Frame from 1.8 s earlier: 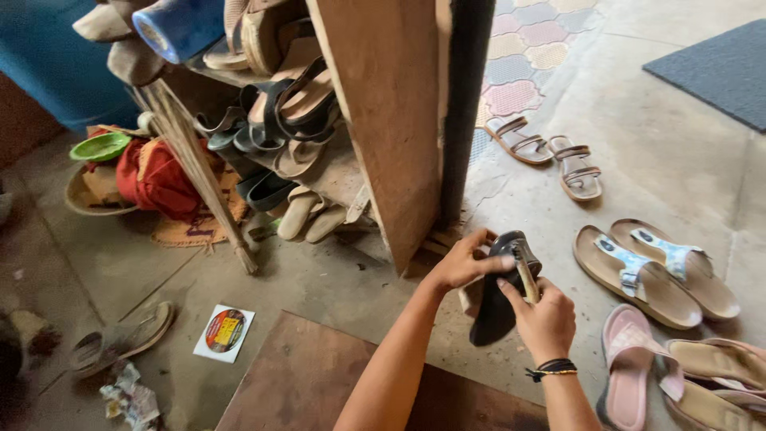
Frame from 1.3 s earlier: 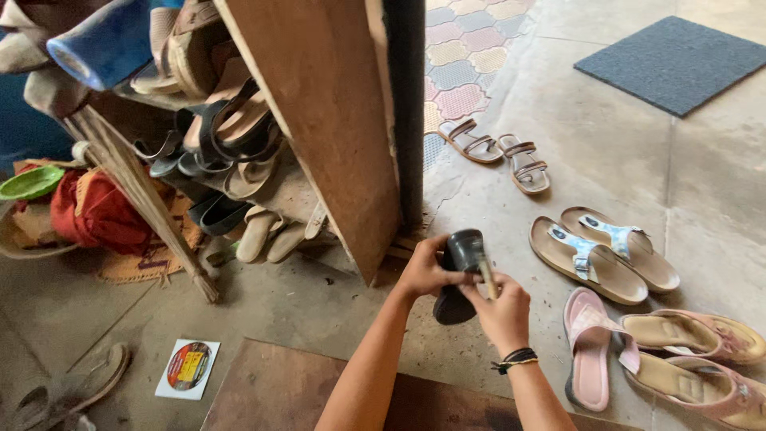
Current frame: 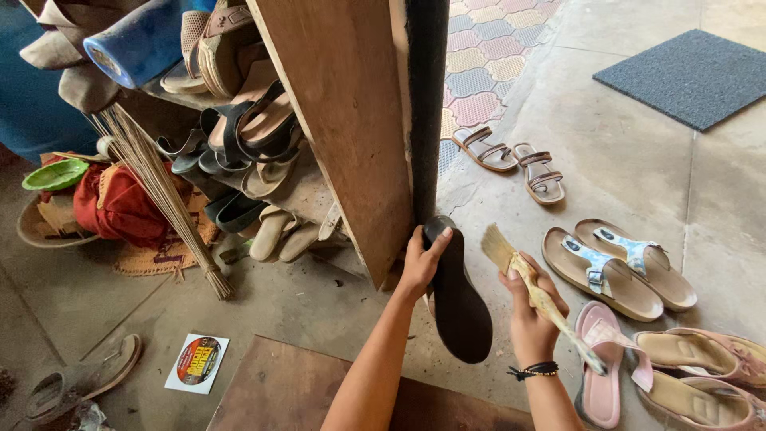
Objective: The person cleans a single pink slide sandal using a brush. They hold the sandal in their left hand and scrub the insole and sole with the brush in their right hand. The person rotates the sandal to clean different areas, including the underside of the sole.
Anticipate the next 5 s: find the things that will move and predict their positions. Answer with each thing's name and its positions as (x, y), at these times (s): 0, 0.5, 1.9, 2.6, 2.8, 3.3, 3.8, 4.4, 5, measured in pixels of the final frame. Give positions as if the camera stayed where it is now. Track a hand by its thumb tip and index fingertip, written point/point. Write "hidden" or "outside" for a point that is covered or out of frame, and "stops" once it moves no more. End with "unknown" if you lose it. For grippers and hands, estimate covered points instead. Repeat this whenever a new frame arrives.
pink slide sandal with black sole and beige strap: (456, 295) (448, 298) (458, 266) (440, 290) stops
paintbrush with cream handle: (535, 291) (521, 296) (549, 286) (501, 289) (507, 289) (495, 289) (506, 293) (514, 286) (512, 287)
left hand: (447, 231)/(428, 224) (460, 238)/(431, 228) (460, 289)/(456, 248) (439, 276)/(445, 244) (435, 273)/(440, 243) (435, 273)/(440, 238) (431, 272)/(436, 238) (453, 265)/(436, 242) (449, 247)/(431, 246)
right hand: (511, 275)/(515, 259) (496, 281)/(490, 270) (530, 272)/(530, 260) (479, 287)/(482, 277) (487, 287)/(491, 278) (475, 286)/(475, 281) (482, 294)/(479, 285) (496, 276)/(493, 266) (495, 277)/(489, 268)

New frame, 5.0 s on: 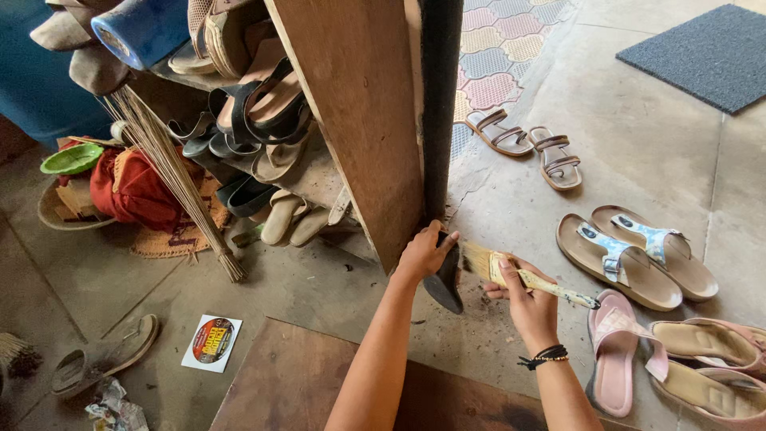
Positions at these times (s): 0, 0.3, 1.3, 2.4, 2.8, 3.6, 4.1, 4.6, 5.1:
pink slide sandal with black sole and beige strap: (443, 275) (445, 276) (443, 275) (442, 276) (452, 238) (461, 245) (451, 281) (454, 279) (455, 275)
paintbrush with cream handle: (522, 274) (522, 274) (503, 287) (523, 276) (535, 265) (522, 274) (527, 274) (526, 275) (536, 273)
left hand: (458, 234)/(440, 233) (456, 233)/(441, 236) (456, 231)/(434, 228) (452, 259)/(426, 244) (451, 224)/(435, 220) (462, 229)/(443, 219) (462, 261)/(451, 238) (463, 266)/(441, 227) (465, 266)/(440, 244)
right hand: (505, 264)/(499, 255) (506, 263)/(498, 256) (483, 287)/(480, 276) (512, 263)/(506, 256) (530, 259)/(526, 243) (508, 268)/(510, 250) (510, 265)/(509, 247) (511, 264)/(509, 248) (519, 264)/(524, 242)

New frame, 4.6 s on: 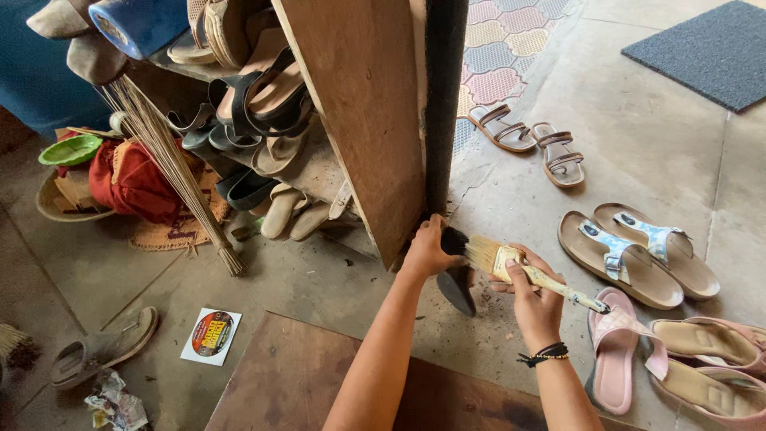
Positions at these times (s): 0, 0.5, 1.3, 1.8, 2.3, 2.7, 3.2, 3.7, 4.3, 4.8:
paintbrush with cream handle: (528, 272) (538, 271) (533, 272) (492, 286) (491, 289) (490, 291) (493, 298) (516, 275) (504, 281) (510, 274)
left hand: (464, 262)/(442, 223) (465, 263)/(441, 240) (461, 243)/(443, 231) (454, 252)/(446, 232) (460, 250)/(444, 227) (461, 251)/(448, 233) (462, 251)/(448, 230) (474, 249)/(451, 214) (452, 235)/(427, 239) (454, 227)/(429, 236)
right hand: (513, 261)/(511, 245) (521, 261)/(527, 239) (517, 262)/(524, 240) (480, 279)/(481, 254) (479, 288)/(480, 267) (479, 293)/(476, 272) (481, 302)/(476, 280) (499, 268)/(501, 246) (485, 276)/(483, 265) (496, 269)/(495, 257)

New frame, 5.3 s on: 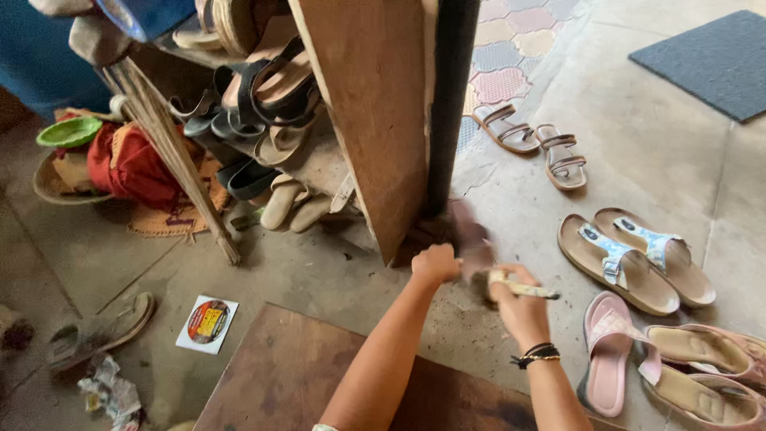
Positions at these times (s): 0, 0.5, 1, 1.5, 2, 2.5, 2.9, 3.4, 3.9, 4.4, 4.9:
pink slide sandal with black sole and beige strap: (472, 245) (476, 241) (476, 233) (479, 240) (485, 262) (442, 267) (447, 258) (456, 265) (455, 256) (456, 254) (459, 245)
paintbrush with cream handle: (512, 286) (551, 272) (523, 273) (549, 276) (557, 271) (545, 282) (531, 291) (551, 288) (516, 298) (511, 297) (558, 294)
left hand: (465, 264)/(448, 261) (473, 267)/(455, 247) (485, 266)/(484, 237) (476, 236)/(474, 225) (472, 259)/(487, 245) (464, 246)/(473, 252) (477, 256)/(483, 257) (475, 253)/(481, 249) (461, 240)/(469, 237) (457, 239)/(467, 238) (446, 236)/(456, 235)
right hand: (495, 283)/(495, 272) (535, 262)/(543, 250) (513, 267)/(519, 254) (541, 261)/(550, 248) (548, 260)/(557, 245) (531, 265)/(543, 254) (503, 261)/(511, 243) (533, 259)/(545, 242) (491, 277)/(488, 257) (486, 278)/(484, 267) (539, 260)/(551, 244)

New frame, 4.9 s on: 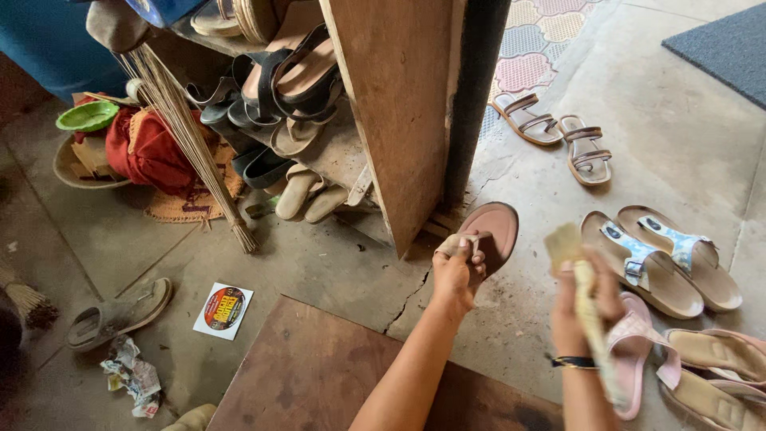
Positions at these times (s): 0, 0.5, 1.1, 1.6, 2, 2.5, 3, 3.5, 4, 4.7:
pink slide sandal with black sole and beige strap: (479, 245) (481, 251) (475, 252) (466, 258) (464, 253) (461, 253) (460, 256) (456, 256) (456, 257) (468, 257)
paintbrush with cream handle: (585, 302) (587, 294) (594, 295) (592, 293) (600, 294) (593, 296) (588, 296) (571, 296) (570, 296) (551, 297)
left hand: (465, 235)/(476, 234) (472, 238)/(477, 246) (468, 238)/(469, 243) (492, 264)/(505, 254) (480, 239)/(488, 234) (487, 245)/(488, 240) (487, 249)/(492, 243) (485, 244)/(487, 236) (482, 240)/(483, 233) (478, 234)/(486, 240)
right hand: (565, 265)/(580, 248) (557, 264)/(566, 248) (564, 263)/(570, 246) (564, 262)/(570, 245) (573, 261)/(583, 249) (566, 260)/(576, 245) (564, 263)/(577, 247) (543, 267)/(550, 248) (548, 266)/(560, 247) (523, 272)/(529, 254)

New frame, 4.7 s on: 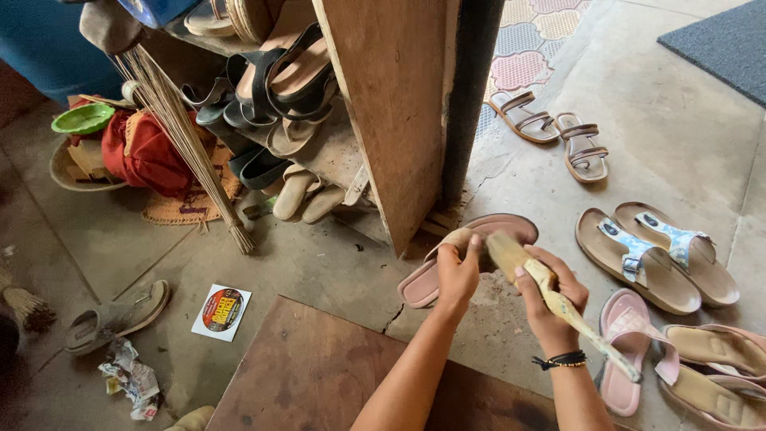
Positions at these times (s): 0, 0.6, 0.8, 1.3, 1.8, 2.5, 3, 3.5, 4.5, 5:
pink slide sandal with black sole and beige strap: (468, 256) (483, 254) (473, 254) (479, 255) (485, 252) (478, 251) (480, 254) (482, 254) (496, 263) (495, 262)
paintbrush with cream handle: (552, 296) (549, 297) (545, 300) (548, 301) (585, 305) (538, 301) (549, 301) (542, 306) (578, 300) (589, 299)
left hand: (478, 233)/(486, 239) (456, 228)/(493, 231) (439, 224)/(491, 228) (450, 227)/(492, 232) (435, 223)/(498, 230) (447, 225)/(489, 227) (458, 229)/(497, 232) (483, 237)/(500, 236) (480, 234)/(518, 243) (484, 234)/(523, 247)
right hand: (524, 271)/(530, 253) (518, 276)/(514, 262) (509, 288)/(501, 276) (511, 281)/(503, 266) (563, 270)/(573, 252) (493, 288)/(509, 256) (500, 282)/(523, 255) (483, 295)/(510, 258) (517, 274)/(538, 262) (531, 269)/(554, 258)

